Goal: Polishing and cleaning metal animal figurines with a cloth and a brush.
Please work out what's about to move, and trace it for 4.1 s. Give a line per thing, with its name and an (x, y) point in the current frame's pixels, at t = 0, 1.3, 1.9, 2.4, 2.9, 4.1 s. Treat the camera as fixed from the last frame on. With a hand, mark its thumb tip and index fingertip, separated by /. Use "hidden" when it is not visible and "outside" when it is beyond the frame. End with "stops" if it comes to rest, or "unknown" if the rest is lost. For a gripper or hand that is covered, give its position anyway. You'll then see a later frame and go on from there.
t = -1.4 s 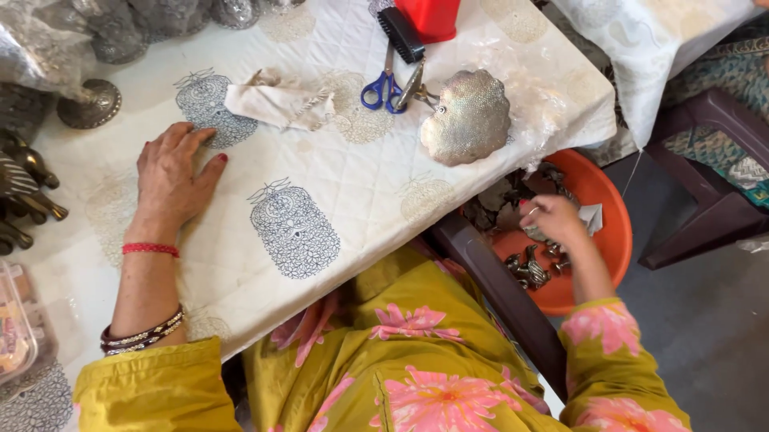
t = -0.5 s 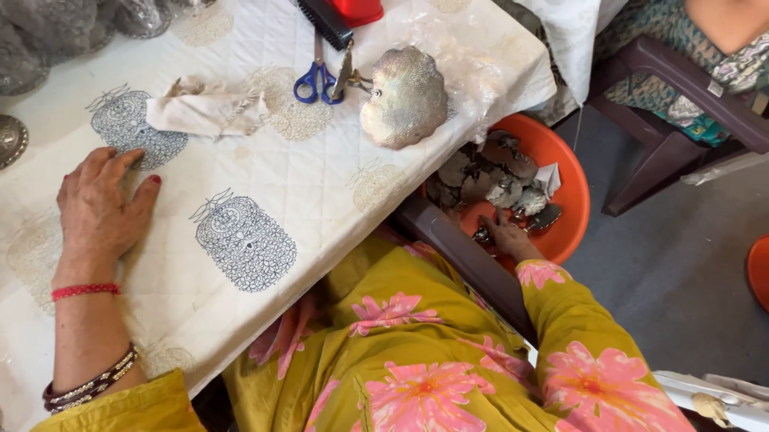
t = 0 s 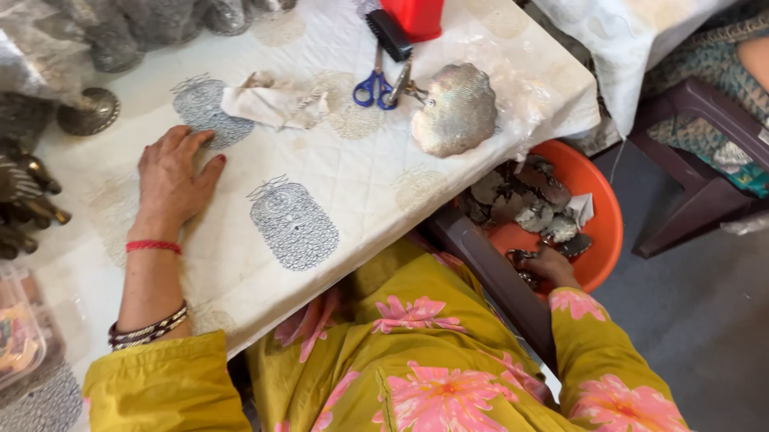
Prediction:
brass lion figurine: (524, 265) (210, 148) stops
silver peacock-shaped dish on a stand: (446, 107) (446, 107) (446, 107) (450, 106) (433, 47) (452, 26)
left hand: (220, 160)/(207, 133) (198, 145)/(189, 124) (208, 149)/(195, 126) (207, 154)/(193, 129) (210, 154)/(195, 129) (249, 178)/(194, 117)
right hand: (520, 265)/(537, 246) (212, 130)/(204, 108) (467, 98)/(482, 64) (487, 97)/(490, 62) (460, 15)/(455, 22) unknown

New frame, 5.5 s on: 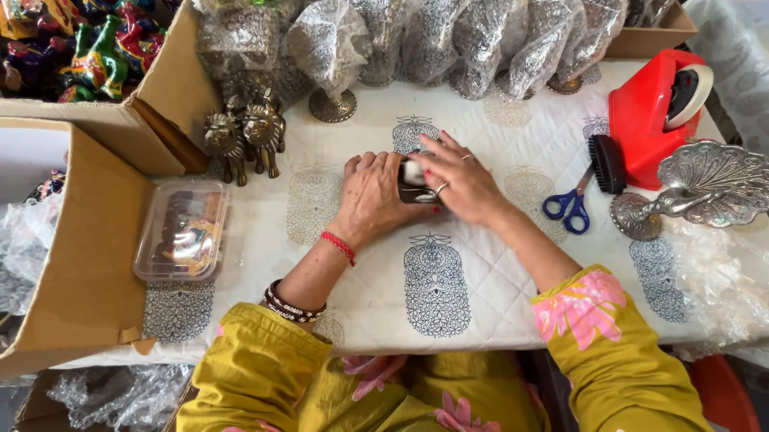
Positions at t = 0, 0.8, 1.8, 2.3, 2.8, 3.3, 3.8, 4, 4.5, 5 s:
brass lion figurine: (415, 186) (426, 185) (437, 194) (446, 187) (418, 186) (427, 180) (420, 179) (421, 163) (414, 160) (419, 169)
white polishing cloth: (413, 170) (430, 169) (441, 168) (460, 160) (418, 172) (431, 165) (426, 157) (427, 129) stops
left hand: (434, 211)/(399, 163) (429, 206)/(414, 151) (439, 223)/(421, 172) (435, 214)/(428, 171) (441, 189)/(415, 170) (436, 190)/(427, 160) (438, 187)/(422, 157) (417, 177)/(405, 164) (417, 181)/(402, 164) (428, 176)/(407, 154)
right hand: (426, 177)/(412, 158) (439, 173)/(421, 151) (456, 165)/(453, 162) (480, 146)/(476, 143) (431, 185)/(423, 171) (457, 165)/(436, 154) (445, 171)/(430, 157) (458, 158)/(452, 154) (451, 164)/(436, 157) (456, 158)/(448, 150)

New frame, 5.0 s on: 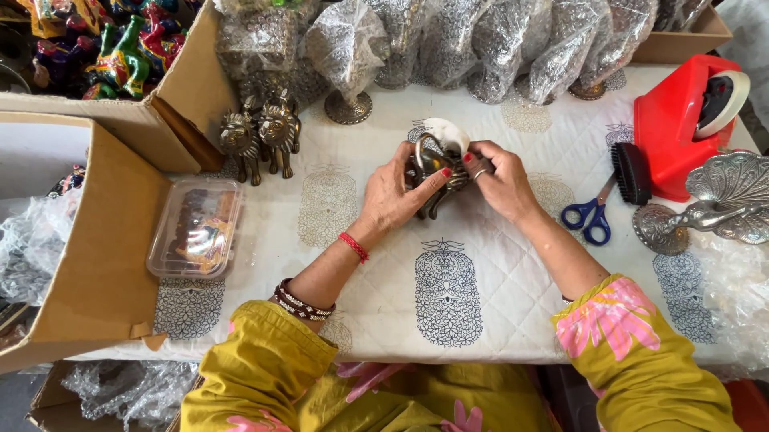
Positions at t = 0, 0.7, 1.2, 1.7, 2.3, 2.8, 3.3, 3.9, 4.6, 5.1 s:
brass lion figurine: (435, 172) (431, 165) (433, 175) (428, 182) (414, 183) (416, 171) (419, 173) (430, 181) (442, 190) (440, 186)
white polishing cloth: (446, 134) (458, 130) (437, 171) (416, 183) (444, 171) (448, 145) (445, 144) (460, 167) (456, 161) (464, 164)
left hand: (444, 179)/(423, 155) (424, 179)/(409, 152) (417, 182)/(416, 134) (443, 206)/(439, 150) (430, 198)/(434, 160) (426, 173)/(413, 150) (430, 184)/(419, 148) (448, 210)/(437, 158) (449, 220)/(443, 169) (448, 212)/(437, 168)
right hand: (472, 161)/(464, 153) (473, 150)/(471, 148) (453, 177)/(458, 164) (436, 193)/(423, 172) (476, 157)/(467, 146) (471, 175)/(457, 165) (471, 169)/(458, 162) (472, 177)/(460, 166) (472, 156)/(465, 154) (475, 160)/(465, 151)

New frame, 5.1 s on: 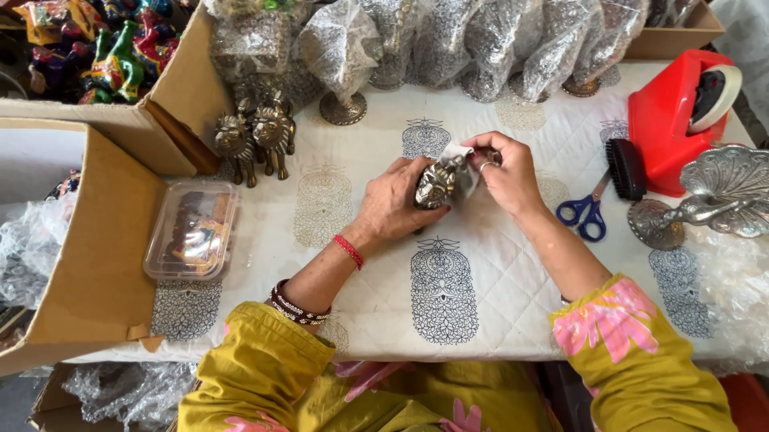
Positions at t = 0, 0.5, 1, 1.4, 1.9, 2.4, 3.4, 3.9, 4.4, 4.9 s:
brass lion figurine: (437, 186) (435, 182) (430, 179) (426, 167) (426, 161) (438, 148) (429, 168) (440, 153) (447, 163) (433, 159)
white polishing cloth: (461, 163) (453, 183) hidden (376, 153) (375, 148) (366, 159) (372, 142) (378, 158) (456, 169) (461, 196)
left hand: (445, 211)/(434, 168) (426, 214)/(443, 146) (449, 204)/(424, 141) (436, 190)/(414, 134) (431, 193)/(418, 154) (439, 202)/(417, 144) (431, 197)/(426, 134) (434, 194)/(420, 137) (440, 196)/(438, 144) (428, 189)/(423, 137)
right hand: (472, 159)/(462, 151) (463, 181)/(451, 161) (459, 169)/(459, 157) (453, 171)/(442, 150) (438, 189)/(411, 165) (438, 194)/(423, 180) (445, 180)/(433, 172) (457, 185)/(438, 182) (482, 146)/(472, 130) (462, 170)/(461, 174)

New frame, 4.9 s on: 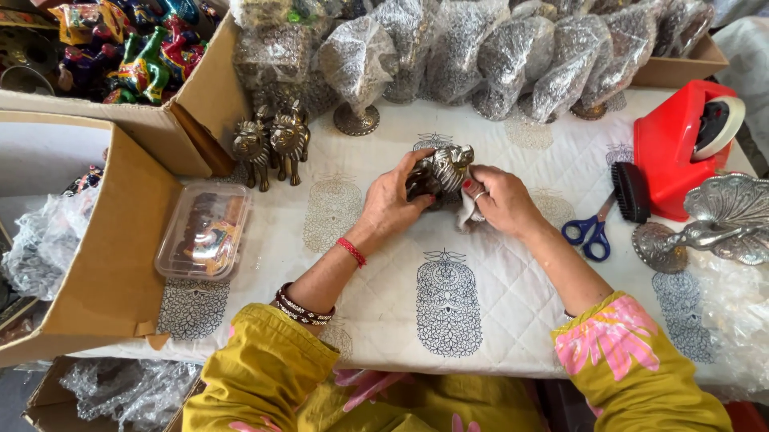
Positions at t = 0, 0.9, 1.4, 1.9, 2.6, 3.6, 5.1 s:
brass lion figurine: (440, 172) (439, 174) (432, 167) (440, 176) (438, 177) (438, 177) (430, 199)
white polishing cloth: (470, 204) (500, 144) stops
black bristle brush: (631, 192) hidden hidden (468, 164) (467, 171) (466, 157) (454, 174)
left hand: (433, 200)/(431, 150) (436, 200)/(413, 161) (432, 193)/(412, 164) (443, 201)/(426, 169) (437, 210)/(427, 167) (438, 202)/(429, 171) (404, 187)/(420, 150)
right hand: (467, 183)/(466, 187) (615, 184)/(628, 173) (598, 184)/(614, 137) (470, 177)/(476, 147) (464, 177)/(477, 153) (469, 171)/(479, 139) (463, 185)/(459, 163)

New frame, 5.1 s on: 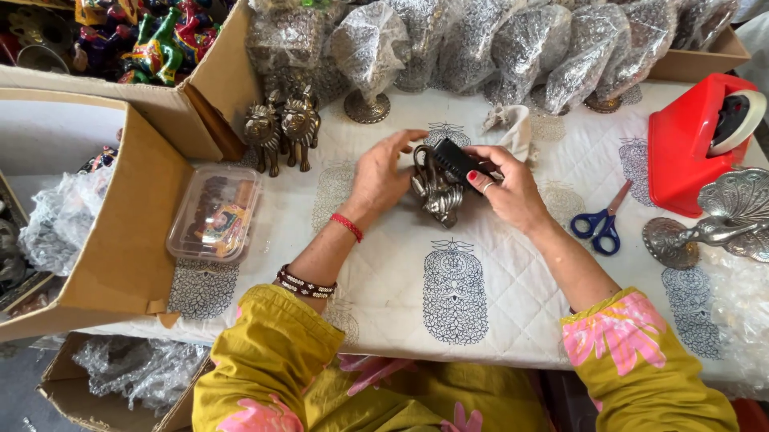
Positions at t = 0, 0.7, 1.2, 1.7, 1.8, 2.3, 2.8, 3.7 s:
black bristle brush: (463, 163) (463, 171) (460, 182) (455, 195) (453, 192) (456, 186) (465, 176) (486, 158)
left hand: (411, 175)/(428, 138) (419, 163)/(417, 140) (422, 167)/(425, 146) (419, 154)/(428, 146) (417, 148)/(430, 146) (412, 144)/(429, 142) (416, 147)/(431, 144) (444, 206)/(443, 153)
right hand: (471, 175)/(468, 152) (472, 179)/(472, 152) (467, 192)/(466, 166) (462, 202)/(460, 175) (459, 208)/(454, 180) (459, 205)/(455, 177) (472, 190)/(462, 167) (504, 175)/(493, 149)

